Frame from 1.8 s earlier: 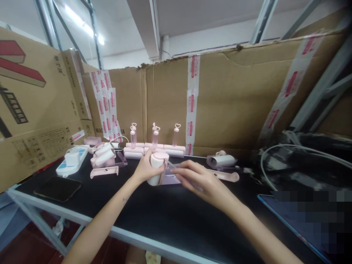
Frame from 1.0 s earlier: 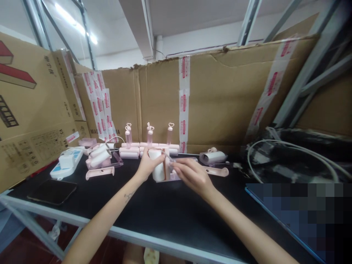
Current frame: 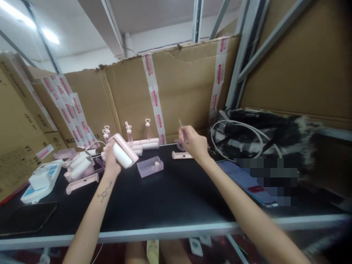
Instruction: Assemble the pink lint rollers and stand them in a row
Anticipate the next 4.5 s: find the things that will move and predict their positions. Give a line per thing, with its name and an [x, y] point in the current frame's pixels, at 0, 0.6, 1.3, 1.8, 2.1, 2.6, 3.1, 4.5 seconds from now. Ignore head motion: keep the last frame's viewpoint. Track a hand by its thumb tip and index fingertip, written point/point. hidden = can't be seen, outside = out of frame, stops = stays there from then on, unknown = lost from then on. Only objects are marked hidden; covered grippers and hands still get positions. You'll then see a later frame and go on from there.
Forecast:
clear-handled screwdriver: [184, 133] [159, 148] [162, 147] [168, 150] [169, 149] [163, 160] [167, 163] [122, 179]
white lint roll: [122, 155] [148, 171] [157, 174] [130, 161] [136, 159] [137, 162] [139, 163] [99, 137]
pink roller frame: [127, 147] [155, 167] [165, 168] [173, 167] [168, 169] stops
left hand: [117, 138]/[119, 139] [144, 152]/[144, 154] [142, 152]/[148, 154] [135, 152]/[129, 149] [141, 160]/[135, 153] [142, 163]/[137, 155] [141, 165]/[138, 158] [102, 127]/[90, 122]
right hand: [179, 134]/[177, 132] [155, 151]/[157, 140] [163, 154]/[161, 143] [166, 154]/[165, 147] [161, 150]/[162, 150] [155, 157]/[157, 166] [157, 159]/[160, 167] [94, 204]/[94, 195]

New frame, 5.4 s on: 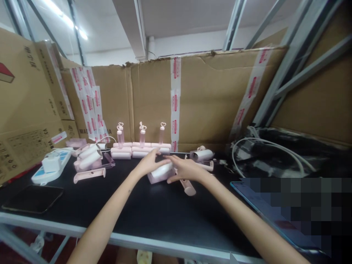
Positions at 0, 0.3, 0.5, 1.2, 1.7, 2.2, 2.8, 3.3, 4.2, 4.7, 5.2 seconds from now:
clear-handled screwdriver: hidden hidden hidden hidden hidden hidden [170, 153] [201, 146] [183, 151] [174, 147] [171, 162]
white lint roll: [161, 172] [166, 155] [179, 149] [189, 150] stops
pink roller frame: [187, 185] [187, 185] [187, 185] [186, 174] hidden hidden hidden hidden hidden hidden hidden
clear purple roller cover: [162, 177] [167, 159] [180, 152] [184, 153] hidden hidden hidden hidden hidden hidden hidden
white lint roll: [162, 151] [162, 151] [162, 151] [162, 151] [165, 145] [160, 188] [163, 186] [173, 187] [168, 172] [162, 171] [149, 159]
pink roller frame: [161, 146] [161, 146] [161, 146] [161, 146] [166, 138] [164, 179] [164, 178] [174, 177] [169, 164] [163, 175] [155, 158]
clear purple roller cover: hidden hidden hidden [160, 152] [165, 148] [160, 191] [163, 189] [173, 190] [169, 178] [168, 175] [166, 171]
translucent pink roller handle: [162, 136] [162, 136] [162, 136] [162, 136] [171, 129] [160, 164] [161, 162] [172, 162] [179, 156] [191, 158] hidden
left hand: [168, 162]/[161, 149] [151, 147]/[149, 143] [160, 159]/[160, 155] [197, 192]/[192, 176] [170, 166]/[161, 152] [168, 175]/[164, 172] [168, 173]/[161, 173] [178, 172]/[172, 171] [168, 177]/[158, 154] [157, 154]/[169, 163] [158, 158]/[149, 149]
right hand: [169, 179]/[164, 156] [171, 162]/[169, 149] [182, 152]/[182, 143] [173, 141]/[177, 138] [165, 133]/[168, 133] [186, 151]/[175, 151] [175, 162]/[170, 159] [195, 143]/[193, 142] [177, 153]/[176, 155] [183, 166]/[177, 154] [176, 173]/[177, 176]

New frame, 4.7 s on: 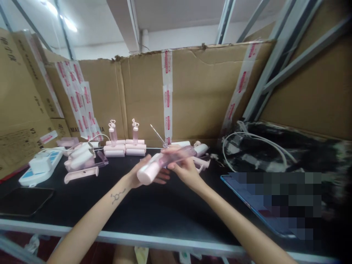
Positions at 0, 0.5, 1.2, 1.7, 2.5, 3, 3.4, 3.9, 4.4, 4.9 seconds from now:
clear-handled screwdriver: [164, 143] [161, 158] [164, 153] [160, 153] [168, 141] [175, 137] [177, 143] [178, 143] [165, 153] [159, 164]
white lint roll: [153, 167] [141, 156] [146, 161] [139, 157] [156, 144] [164, 143] [165, 146] [154, 148] [143, 163] [141, 166]
pink roller frame: [153, 171] [146, 155] [150, 158] [145, 154] [163, 143] [172, 145] [175, 147] [178, 148] [176, 153] [176, 153]
left hand: [148, 151]/[160, 159] [149, 154]/[141, 146] [155, 161]/[148, 152] [147, 153]/[138, 146] [164, 144]/[154, 140] [171, 142]/[161, 138] [171, 138]/[161, 136] [159, 151]/[153, 141] [147, 166]/[147, 156] [150, 169]/[152, 160]
right hand: [172, 162]/[167, 150] [165, 168]/[167, 172] [164, 163]/[161, 162] [169, 162]/[160, 152] [175, 150]/[170, 140] [180, 146]/[175, 136] [179, 143]/[176, 135] [178, 145]/[176, 142] [160, 159]/[166, 159] [160, 168]/[166, 163]

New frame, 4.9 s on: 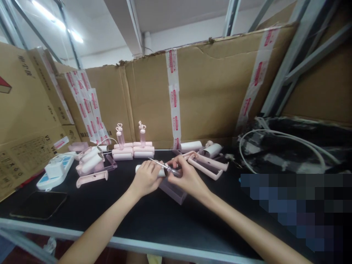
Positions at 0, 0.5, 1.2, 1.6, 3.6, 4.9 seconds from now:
clear-handled screwdriver: [169, 169] [200, 143] [209, 142] hidden hidden [190, 171]
white lint roll: [150, 171] [158, 156] [175, 178] [171, 196] [153, 176] [153, 176]
pink roller frame: [186, 155] [186, 155] [186, 155] [182, 160] [187, 154] [165, 211]
clear purple roller cover: [173, 191] [173, 191] [173, 191] [176, 200] [155, 179] [155, 179]
left hand: [160, 173]/[161, 164] [165, 160]/[156, 150] [184, 191]/[183, 174] [171, 213]/[179, 189] [193, 161]/[190, 159] [181, 229]/[175, 227]
right hand: [170, 173]/[176, 167] [196, 147]/[196, 145] [205, 141]/[197, 141] [185, 161]/[181, 149] unknown

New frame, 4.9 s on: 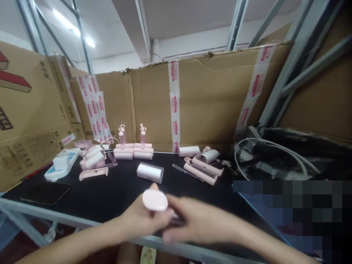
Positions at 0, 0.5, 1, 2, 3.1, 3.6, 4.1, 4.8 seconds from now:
clear-handled screwdriver: [183, 171] [183, 171] [183, 171] [183, 171] [198, 146] [210, 156] [182, 151] [180, 155]
white lint roll: [150, 172] [150, 172] [150, 172] [155, 165] [162, 161] stops
pink roller frame: [155, 201] [152, 214] [149, 230] [168, 151] stops
clear purple roller cover: [151, 175] [151, 175] [151, 175] [156, 167] [163, 164] stops
white lint roll: [144, 155] [144, 155] [144, 155] [143, 154] [148, 169] [156, 185] [156, 193] [168, 182]
pink roller frame: [144, 150] [144, 150] [144, 150] [144, 149] [148, 162] [157, 177] [158, 182] [169, 175]
clear purple roller cover: hidden hidden hidden hidden [148, 172] [157, 188] [155, 197] [168, 186]
translucent pink roller handle: [143, 140] [143, 140] [143, 140] [143, 139] [158, 151] [163, 163] [166, 166] [174, 162]

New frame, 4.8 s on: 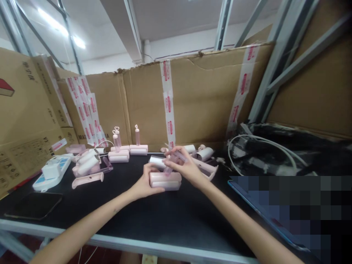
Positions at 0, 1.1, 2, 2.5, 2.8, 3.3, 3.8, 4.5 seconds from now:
clear-handled screwdriver: [176, 157] [153, 168] [165, 150] [180, 145] [172, 151] [169, 157] [169, 162] [168, 162]
white lint roll: [166, 185] [141, 166] [153, 154] [152, 153] [155, 161] [154, 163] stops
pink roller frame: [166, 177] [145, 167] [161, 160] [176, 167] [176, 183] stops
clear purple roller cover: [166, 188] [159, 177] stops
left hand: [163, 191]/[155, 166] [150, 169]/[143, 160] [161, 153]/[153, 148] [156, 154]/[151, 146] [154, 167]/[154, 154] [150, 168]/[156, 157] stops
right hand: [168, 161]/[174, 152] [165, 176]/[165, 182] [169, 163]/[168, 165] [179, 151]/[178, 154] [167, 163]/[168, 156] [165, 166]/[166, 159] [165, 169]/[165, 161] [163, 169]/[164, 161]

